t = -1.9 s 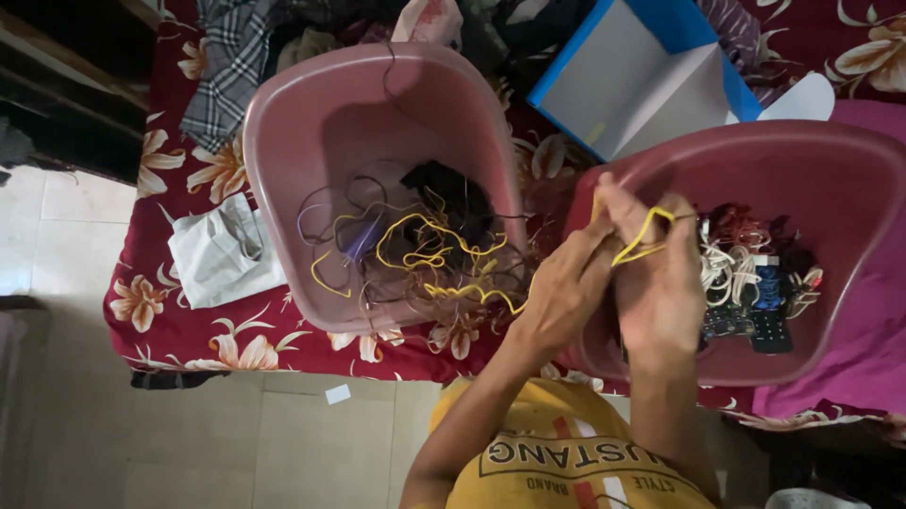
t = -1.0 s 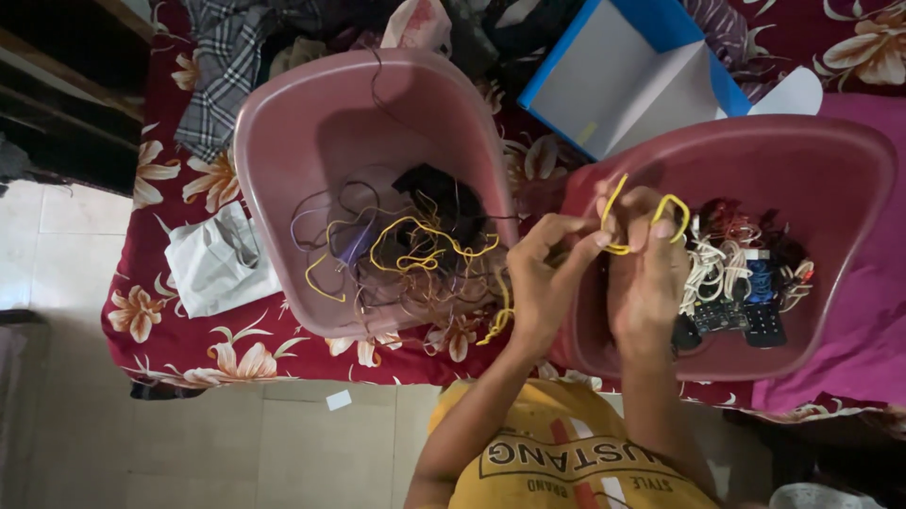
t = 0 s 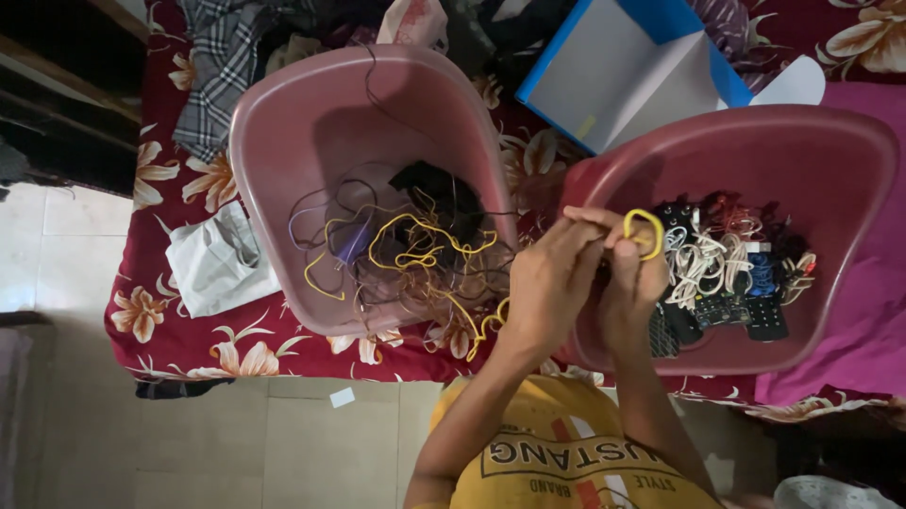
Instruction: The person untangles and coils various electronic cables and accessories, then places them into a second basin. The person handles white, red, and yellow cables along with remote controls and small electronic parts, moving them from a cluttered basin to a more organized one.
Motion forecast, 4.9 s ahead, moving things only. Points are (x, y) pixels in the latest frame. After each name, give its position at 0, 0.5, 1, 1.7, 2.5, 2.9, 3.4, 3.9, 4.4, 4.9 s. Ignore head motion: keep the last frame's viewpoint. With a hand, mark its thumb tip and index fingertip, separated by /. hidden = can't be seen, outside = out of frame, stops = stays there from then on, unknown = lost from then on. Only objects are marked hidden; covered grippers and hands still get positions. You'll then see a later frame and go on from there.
yellow cable: (641, 235) (624, 216) (638, 215) (560, 271) (582, 241) (593, 265) (583, 243) (597, 258) (592, 241) (615, 248)
left hand: (601, 249)/(599, 236) (566, 251)/(561, 236) (582, 251)/(576, 240) (556, 237)/(552, 234) (568, 289)/(573, 278) (579, 253)/(579, 252) (587, 299)/(594, 286) (558, 252)/(559, 244) (568, 288)/(587, 264) (579, 270)/(592, 241)
right hand: (629, 242)/(606, 241) (634, 221)/(610, 238) (630, 226)/(607, 238) (576, 285)/(580, 281) (605, 235)/(595, 241) (587, 284)/(569, 277) (600, 238)/(595, 247) (602, 268)/(584, 268) (616, 238)/(608, 243) (623, 260)/(605, 249)

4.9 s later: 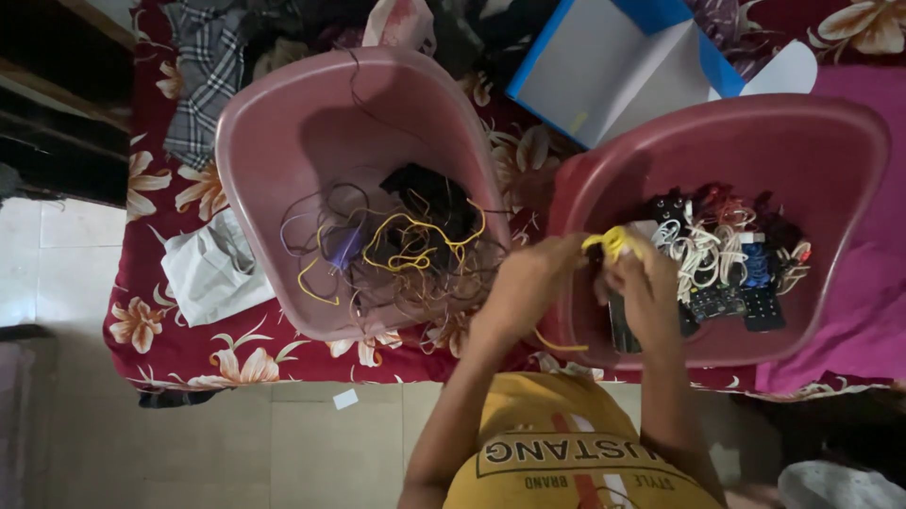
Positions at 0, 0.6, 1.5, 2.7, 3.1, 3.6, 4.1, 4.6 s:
yellow cable: (610, 243) (565, 284) (634, 227) (625, 232) (619, 234) (624, 239) (637, 237) (611, 255)
left hand: (574, 266)/(586, 237) (562, 246)/(564, 239) (593, 297)/(613, 260) (583, 286)/(597, 262) (608, 266)/(604, 252) (590, 258)/(590, 241) (605, 266)/(603, 246) (588, 263)/(588, 242)
right hand: (618, 255)/(600, 244) (575, 286)/(561, 281) (651, 233)/(642, 218) (643, 234)/(620, 247) (635, 234)/(624, 231) (637, 240)/(648, 210) (652, 244)/(655, 227) (631, 263)/(631, 253)

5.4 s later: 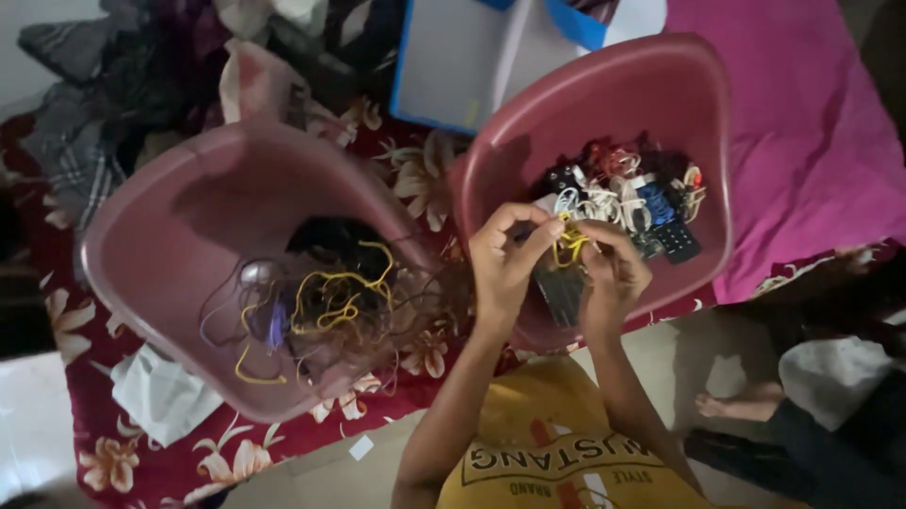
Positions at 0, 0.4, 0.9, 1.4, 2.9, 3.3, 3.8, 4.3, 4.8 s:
yellow cable: (569, 242) (626, 220) (630, 218) (616, 197) (558, 222) stops
yellow cable: (340, 297) (340, 297) (340, 297) (340, 297) (356, 292) (366, 301) (449, 235) (464, 255) (453, 245)
left hand: (559, 228)/(553, 218) (607, 221)/(602, 209) (611, 217)/(615, 198) (598, 215)/(598, 187) (321, 291)/(307, 278) (353, 277)/(348, 254) (433, 298)/(417, 260) (421, 290)/(404, 258) (430, 310)/(436, 284)
right hand: (587, 249)/(583, 233) (609, 237)/(629, 215) (608, 241)/(625, 215) (605, 219)/(620, 194) (369, 261)/(357, 252) (392, 289)/(379, 269) (443, 238)/(425, 236) (442, 276)/(449, 255) (455, 240)/(429, 224)

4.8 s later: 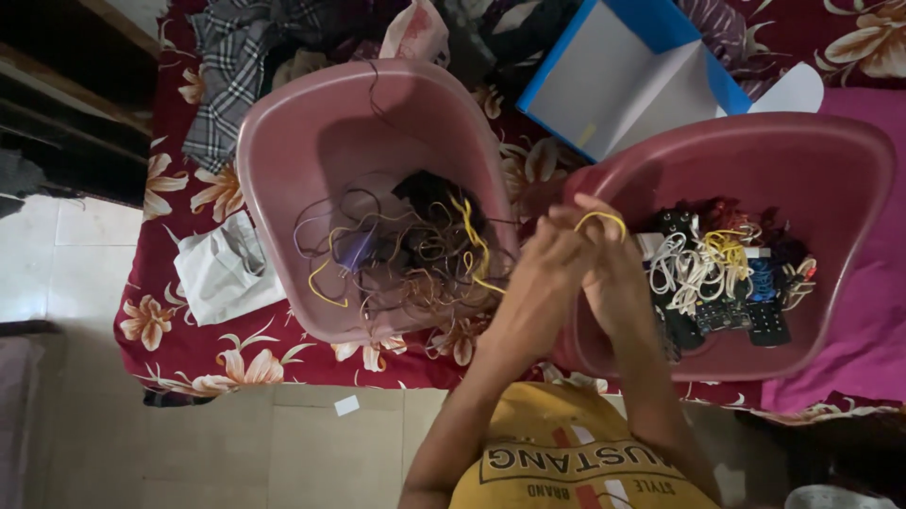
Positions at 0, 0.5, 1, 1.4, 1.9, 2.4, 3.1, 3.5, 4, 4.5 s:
yellow cable: (597, 230) (593, 255) (574, 255) (615, 227) (552, 286) (588, 239) (598, 238) (559, 302) (599, 262) (633, 248)
left hand: (570, 278)/(587, 256) (599, 267)/(598, 227) (570, 241)/(566, 232) (587, 282)/(585, 249) (558, 249)/(553, 242) (558, 315)/(565, 310) (554, 304)/(569, 283) (572, 288)/(561, 270) (565, 259)/(579, 239) (512, 232)/(546, 235)
right hand: (614, 225)/(582, 203) (638, 245)/(578, 242) (574, 257)/(553, 252) (621, 225)/(594, 231) (570, 293)/(554, 261) (598, 242)/(589, 239) (604, 238)/(592, 242) (562, 306)/(556, 299) (589, 267)/(570, 266) (640, 248)/(608, 244)

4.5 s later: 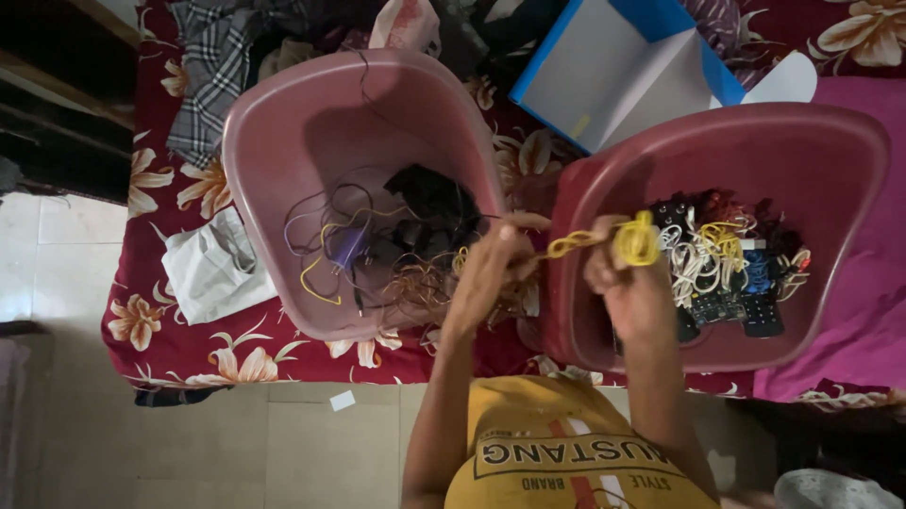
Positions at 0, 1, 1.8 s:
yellow cable: (631, 242) (625, 239) (648, 228)
left hand: (509, 226)/(543, 230) (562, 243)/(555, 207) (575, 253)/(578, 239)
right hand: (639, 243)/(606, 238) (637, 235)/(615, 253) (652, 232)/(630, 236)

